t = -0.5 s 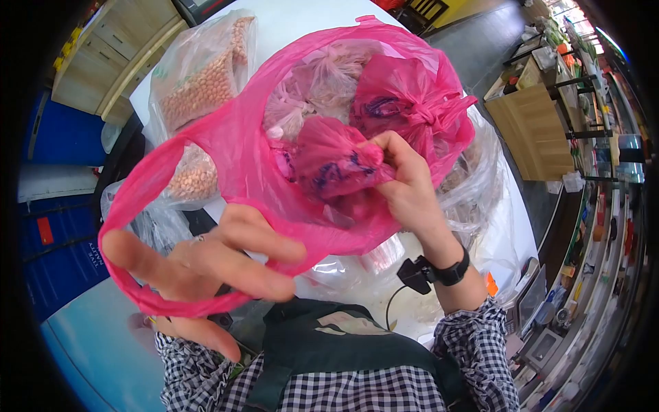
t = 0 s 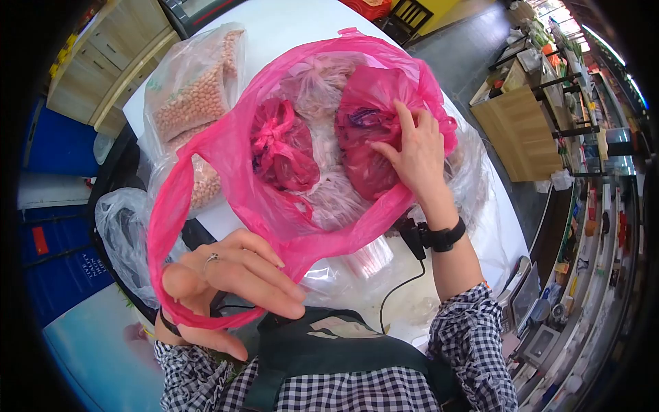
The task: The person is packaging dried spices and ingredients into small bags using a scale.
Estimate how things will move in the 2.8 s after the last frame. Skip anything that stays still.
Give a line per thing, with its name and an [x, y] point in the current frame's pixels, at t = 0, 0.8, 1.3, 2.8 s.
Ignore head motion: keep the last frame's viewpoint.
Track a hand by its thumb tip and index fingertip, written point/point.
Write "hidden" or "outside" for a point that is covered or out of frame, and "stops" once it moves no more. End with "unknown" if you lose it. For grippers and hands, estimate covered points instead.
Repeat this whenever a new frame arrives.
large pink plastic carrier bag: [304, 160] [342, 178] [386, 144] [342, 148]
bigger knotted pink bag: [376, 129] [334, 174] [289, 153] [293, 151]
left hand: [251, 367]/[184, 268] [291, 349]/[216, 216] [263, 306]/[218, 210] [338, 245]/[351, 187]
right hand: [387, 137]/[402, 102] [390, 151]/[395, 119] [309, 165]/[326, 107] [391, 172]/[388, 146]

